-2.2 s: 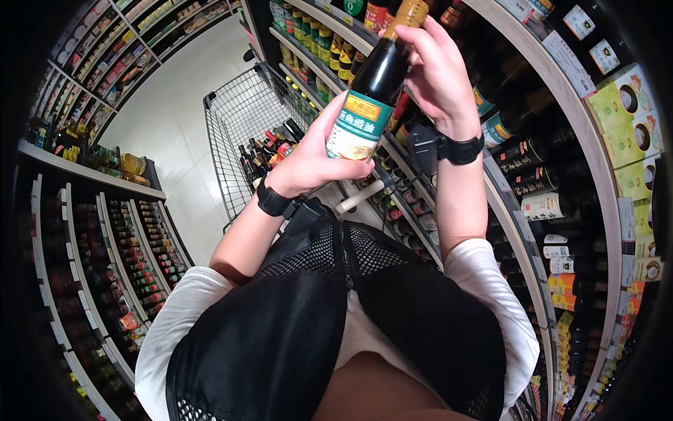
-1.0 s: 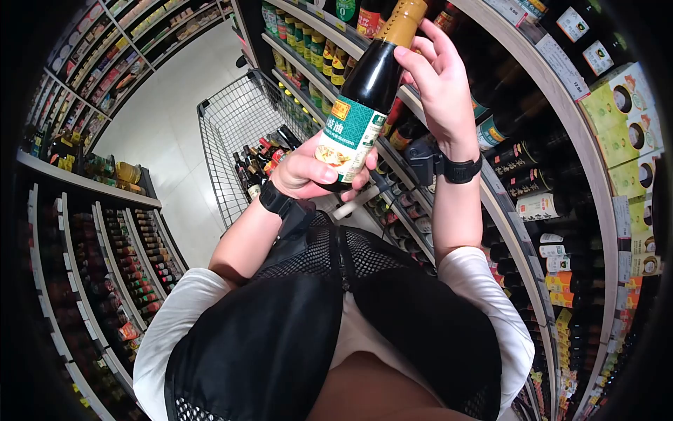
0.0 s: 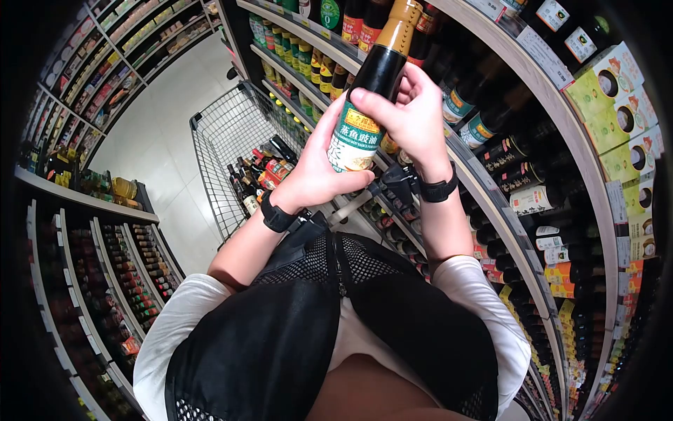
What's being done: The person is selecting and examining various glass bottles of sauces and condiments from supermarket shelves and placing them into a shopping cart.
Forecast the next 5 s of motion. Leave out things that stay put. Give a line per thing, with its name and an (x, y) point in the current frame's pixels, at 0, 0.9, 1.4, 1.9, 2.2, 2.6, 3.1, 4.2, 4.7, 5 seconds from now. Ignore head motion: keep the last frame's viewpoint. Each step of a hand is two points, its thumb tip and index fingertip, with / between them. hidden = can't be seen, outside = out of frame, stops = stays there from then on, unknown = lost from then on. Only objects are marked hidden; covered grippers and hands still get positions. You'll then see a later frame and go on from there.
dark soy sauce bottle with teal label: (372, 93) (374, 98) (382, 101) (390, 103) (394, 106) (414, 115) (442, 97) (437, 65) (437, 69) (433, 76)
left hand: (370, 176)/(350, 97) (371, 166)/(345, 93) (378, 173)/(358, 96) (385, 176)/(386, 112) (389, 176)/(392, 115) (395, 179)/(398, 106) (394, 164)/(380, 93) (351, 160)/(355, 133) (348, 158)/(350, 133) (345, 157)/(348, 134)
right hand: (356, 95)/(375, 69) (362, 128)/(374, 69) (371, 117)/(387, 71) (403, 93)/(402, 82) (420, 92)/(411, 85) (405, 95)/(424, 86) (443, 64)/(466, 66) (424, 51)/(458, 50) (428, 50)/(457, 61) (427, 49)/(452, 64)

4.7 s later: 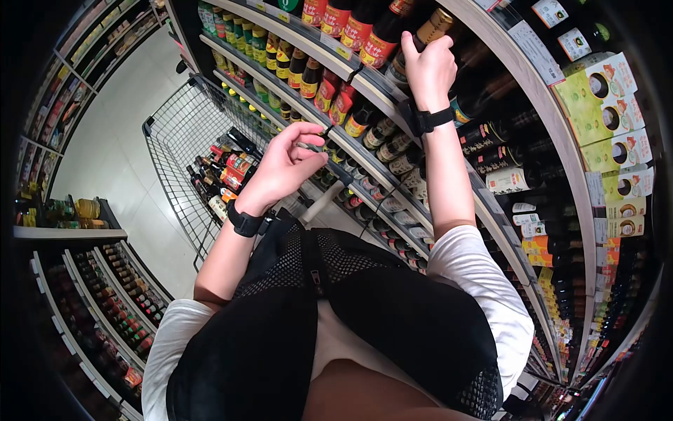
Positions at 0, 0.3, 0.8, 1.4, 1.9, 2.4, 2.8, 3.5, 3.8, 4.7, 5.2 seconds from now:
wire shopping cart: (219, 162) (219, 162) (219, 162) (219, 162) (227, 165) (232, 166) (237, 171) (252, 189) (262, 196) (284, 215) (288, 219)
left hand: (324, 159)/(324, 131) (321, 159)/(321, 132) (282, 151)/(284, 130) (225, 230)/(213, 225) (228, 255)/(217, 248) (237, 262)/(225, 254) (245, 270)/(233, 261) (266, 289)/(253, 280) (277, 297)/(263, 288) (302, 316)/(287, 307) (308, 321)/(294, 313)
right hand: (405, 35)/(436, 46) (404, 33)/(430, 49) (404, 41)/(429, 52) (311, 169)/(314, 151) (305, 186)/(311, 177) (316, 194)/(320, 184) (327, 202)/(330, 190) (349, 224)/(351, 212) (359, 235)/(360, 222) (383, 257)/(383, 245) (389, 264)/(389, 252)

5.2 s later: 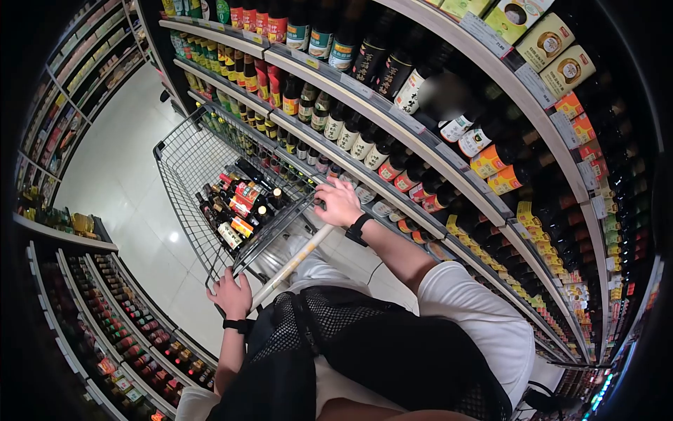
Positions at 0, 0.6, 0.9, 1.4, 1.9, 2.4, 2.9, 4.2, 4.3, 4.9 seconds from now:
dark soy sauce bottle with cream and green label: (321, 111) (321, 111) (321, 111) (319, 113) (321, 117) (319, 117) (319, 119) (282, 181) (277, 182) (261, 191)
wire shopping cart: (233, 189) (230, 190) (231, 188) (229, 182) (227, 181) (227, 181) (224, 184) (221, 230) stops
left hand: (241, 276)/(230, 270) (245, 277)/(232, 269) (245, 278)/(231, 270) (244, 277)/(232, 270) (244, 277)/(230, 270) (244, 277)/(231, 269) (244, 277)/(230, 269) (285, 256)/(255, 204) (288, 258)/(258, 206) (276, 259)/(254, 218)
right hand: (318, 209)/(318, 199) (320, 211)/(319, 198) (317, 152)/(322, 146) (312, 98)/(326, 96) (318, 97)/(318, 96) (314, 96)/(320, 99) (311, 105)/(316, 106) (292, 135)/(269, 147) (293, 134)/(271, 147) (267, 197)/(241, 152)

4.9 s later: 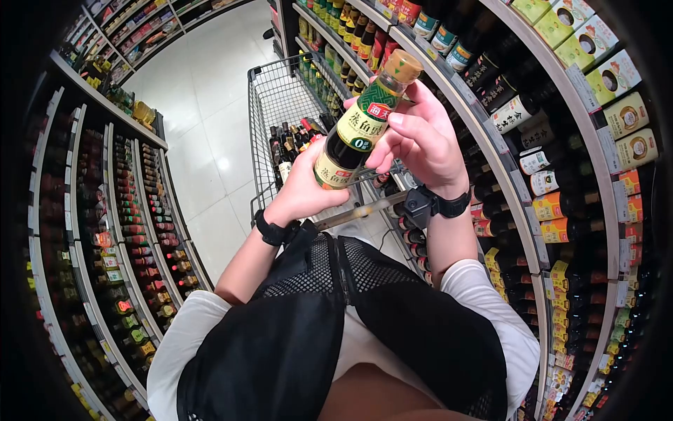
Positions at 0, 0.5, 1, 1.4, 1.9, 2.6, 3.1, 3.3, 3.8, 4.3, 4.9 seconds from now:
dark soy sauce bottle with cream and green label: (361, 128) (366, 139) (306, 127) (307, 132) (313, 140) (333, 133) (353, 142) (326, 132) (351, 123) (353, 128) (351, 138)
left hand: (348, 191)/(346, 147) (332, 204)/(349, 154) (239, 100)/(251, 82) (260, 61)/(268, 60) (275, 58)/(298, 49) (348, 159)/(355, 81) (359, 198)/(375, 115) (330, 156)/(326, 89) (275, 124)/(281, 122) (323, 191)/(343, 154) (328, 197)/(361, 170)
right hand: (393, 114)/(376, 77) (420, 87)/(402, 77) (393, 137)/(381, 139) (368, 148)/(332, 163) (355, 166)/(320, 183) (319, 188)/(329, 177) (326, 179)/(321, 163) (348, 184)/(342, 162) (424, 109)/(426, 97) (401, 47)/(400, 25) (385, 39)/(382, 43)

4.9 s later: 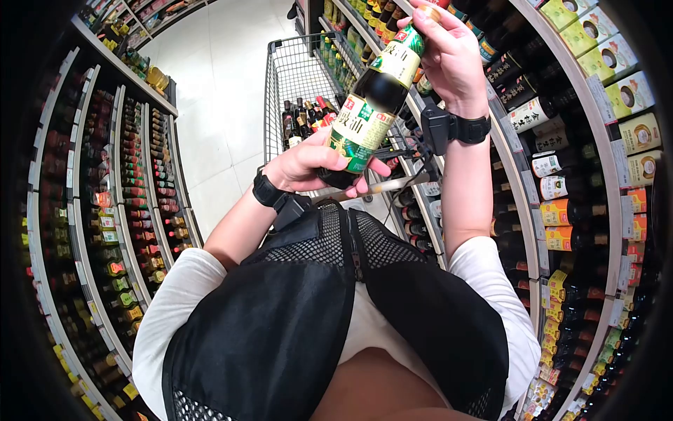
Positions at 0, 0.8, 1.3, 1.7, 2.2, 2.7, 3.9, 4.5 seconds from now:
dark soy sauce bottle with cream and green label: (376, 102) (372, 92) (385, 99) (394, 101) (413, 89) (440, 75) (435, 86) (435, 88)
left hand: (345, 159)/(380, 139) (360, 158)/(346, 116) (358, 155)/(355, 114) (366, 149)/(367, 112) (366, 138)/(359, 103) (347, 133)/(344, 114) (341, 127)/(337, 116) (337, 126)/(335, 116)
right hand: (420, 14)/(416, 18) (402, 14)/(392, 10) (390, 52)/(397, 61) (404, 60)/(409, 64) (433, 61)/(438, 62) (446, 58)/(449, 63) (435, 73)/(440, 76) (435, 73)/(439, 81)

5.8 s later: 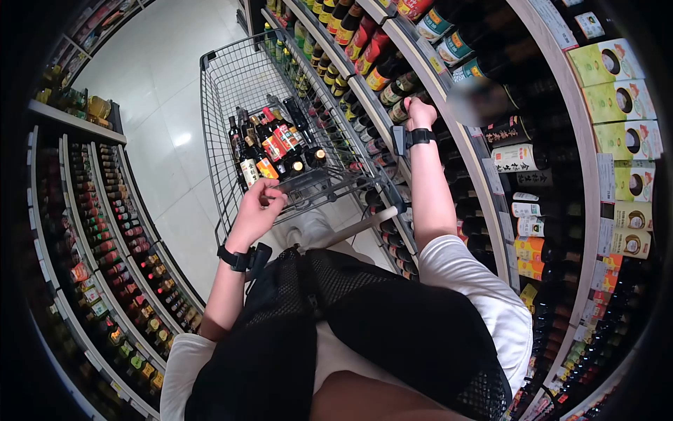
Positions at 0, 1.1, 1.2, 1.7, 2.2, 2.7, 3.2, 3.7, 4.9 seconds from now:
wire shopping cart: (272, 133) (278, 142) (277, 144) (283, 160) (291, 177) (308, 185) (324, 209) (333, 223) (324, 256)
left hand: (283, 199)/(279, 185) (240, 249)/(215, 235) (240, 252)/(215, 237) (252, 268)/(226, 253) (266, 284)/(239, 268) (279, 301)/(252, 287) (294, 315)/(271, 304) (306, 325)/(282, 315) (299, 268)/(289, 269)
right hand: (412, 95)/(412, 97) (377, 184)/(392, 176) (378, 187)/(393, 182) (386, 203)/(402, 197) (394, 219)/(409, 213) (405, 235)/(417, 229) (415, 246)/(425, 237) (421, 256)/(432, 248) (377, 281)/(376, 258)

